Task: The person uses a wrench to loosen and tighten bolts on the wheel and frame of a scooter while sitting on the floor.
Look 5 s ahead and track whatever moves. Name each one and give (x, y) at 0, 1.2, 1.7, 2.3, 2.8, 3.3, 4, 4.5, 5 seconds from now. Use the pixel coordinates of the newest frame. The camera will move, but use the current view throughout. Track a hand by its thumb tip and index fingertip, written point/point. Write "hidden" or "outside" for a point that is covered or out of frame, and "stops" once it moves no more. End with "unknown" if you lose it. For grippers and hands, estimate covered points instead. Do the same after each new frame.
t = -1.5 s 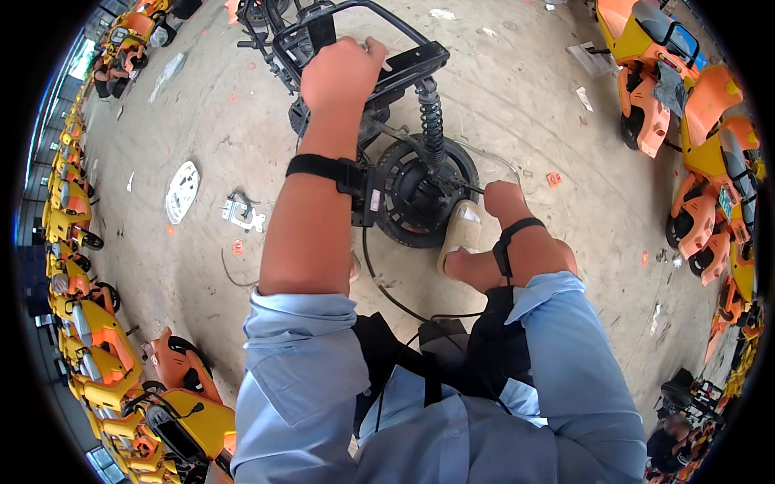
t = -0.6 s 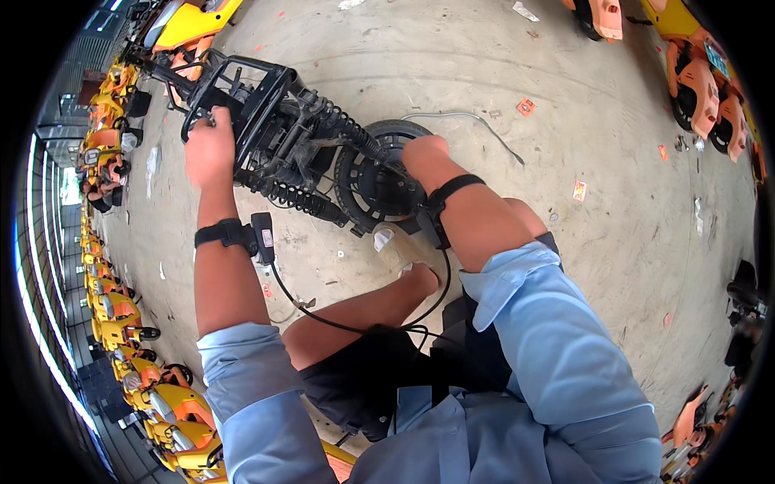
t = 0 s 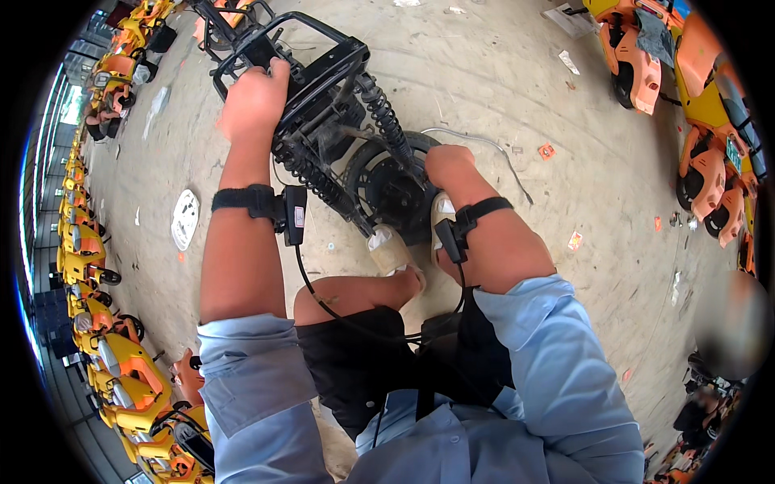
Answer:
left hand: (278, 62)/(265, 77) (295, 64)/(289, 88) (303, 70)/(293, 95) (302, 73)/(290, 95) (300, 73)/(290, 96) (300, 72)/(289, 95) (293, 69)/(279, 88) (289, 69)/(277, 89) (301, 71)/(295, 93)
right hand: (438, 173)/(436, 168) (446, 164)/(449, 164) (454, 173)/(455, 174) (453, 179)/(454, 178) (458, 178)/(459, 179) (464, 184)/(464, 185) (462, 185)/(463, 185) (438, 184)/(438, 184) (441, 169)/(442, 167)

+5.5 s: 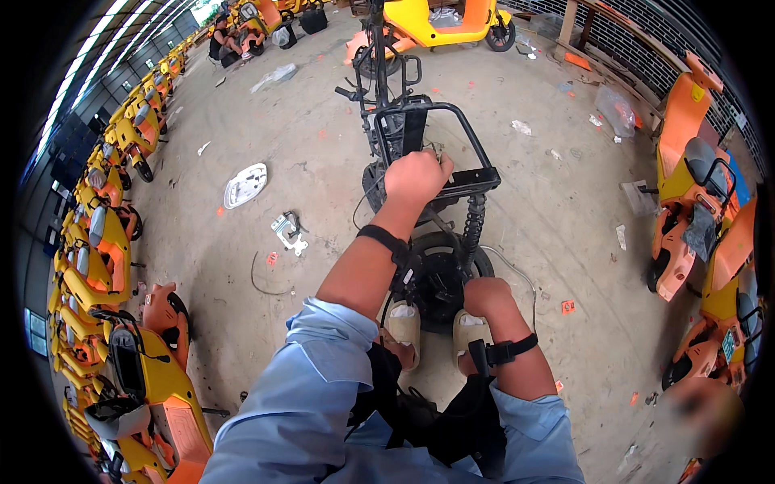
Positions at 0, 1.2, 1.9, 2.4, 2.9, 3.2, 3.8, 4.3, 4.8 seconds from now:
dark metal adjustable wrench: hidden (475, 273) (474, 282) (491, 259) (453, 304) (473, 278) (485, 271) (467, 254) (487, 282)
right hand: (475, 297)/(476, 296) (487, 278)/(488, 275) (485, 286)/(487, 284) (492, 267)/(499, 270) (457, 308)/(464, 303) (474, 285)/(486, 285) (472, 282)/(474, 285) (470, 277)/(465, 274) (498, 291)/(499, 287)

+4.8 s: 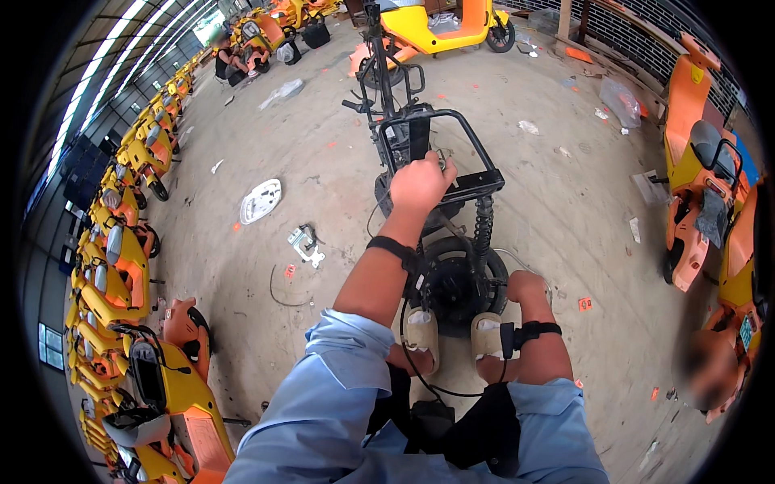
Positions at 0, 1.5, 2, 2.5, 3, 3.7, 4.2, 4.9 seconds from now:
right hand: (514, 292)/(515, 288) (511, 295)/(510, 291) (510, 298)/(509, 293) (504, 295)/(504, 293) (492, 301)/(492, 300) (501, 291)/(499, 288) (505, 291)/(506, 287) (502, 301)/(500, 299)

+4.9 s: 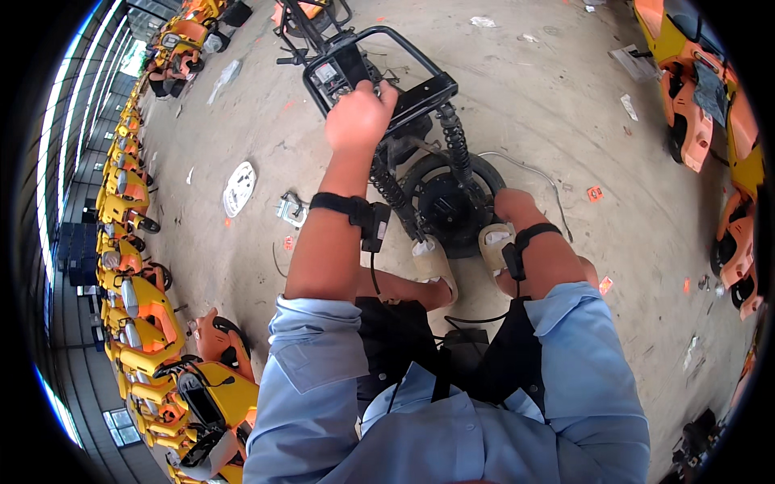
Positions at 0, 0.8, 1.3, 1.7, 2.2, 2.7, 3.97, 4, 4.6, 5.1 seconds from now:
dark metal adjustable wrench: hidden hidden hidden (492, 201) (499, 210) (498, 210) (499, 208) (498, 208) (496, 221) (485, 234)
right hand: (500, 209)/(497, 208) (475, 215)/(475, 217) (496, 206)/(497, 206) (497, 209)/(503, 205) (499, 218)/(509, 216) (499, 218)/(508, 218) (503, 214)/(514, 217) (503, 215)/(514, 217) (496, 220)/(503, 226) (478, 236)/(479, 245)

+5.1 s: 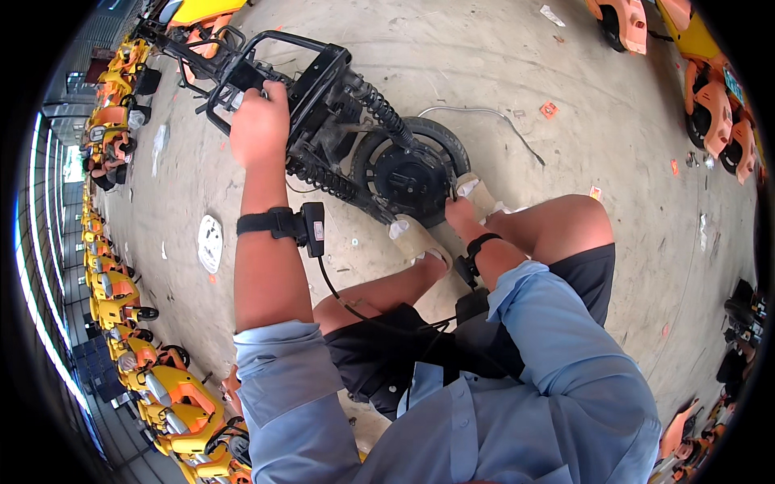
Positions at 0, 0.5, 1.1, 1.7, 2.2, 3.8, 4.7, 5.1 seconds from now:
dark metal adjustable wrench: (452, 191) (446, 190) (450, 176) (446, 177) (455, 187) (450, 125) (423, 130) (417, 135)
left hand: (270, 84)/(263, 103) (266, 86)/(258, 102) (265, 86)/(256, 101) (263, 88)/(253, 103) (262, 89)/(251, 102) (259, 82)/(247, 92) (251, 89)/(245, 103) (268, 89)/(263, 106)
right hand: (446, 196)/(451, 205) (443, 195)/(451, 195) (450, 181)/(456, 178) (448, 182)/(457, 178) (449, 191)/(456, 196) (431, 140)/(428, 145) (410, 144)/(409, 154) (412, 152)/(413, 160)

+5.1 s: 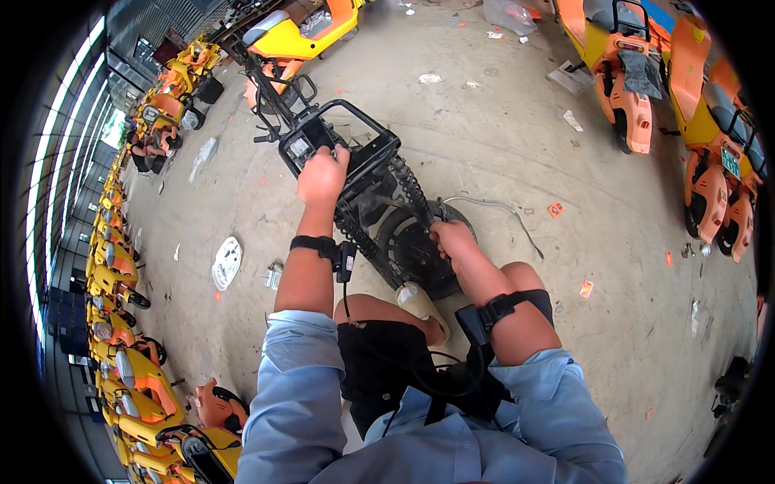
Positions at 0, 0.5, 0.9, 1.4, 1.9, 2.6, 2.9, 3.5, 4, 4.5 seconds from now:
dark metal adjustable wrench: (442, 214) (440, 206) (443, 204) (446, 205) (447, 207) (454, 205) (457, 206) (454, 207) (443, 210) (436, 193)
right hand: (435, 226)/(434, 233) (431, 218)/(431, 224) (432, 216)/(432, 223) (434, 219)/(435, 226) (436, 218)/(438, 226) (446, 222)/(446, 225) (449, 224)/(447, 225) (448, 227)/(446, 225) (439, 227)/(442, 217) (431, 206)/(441, 206)

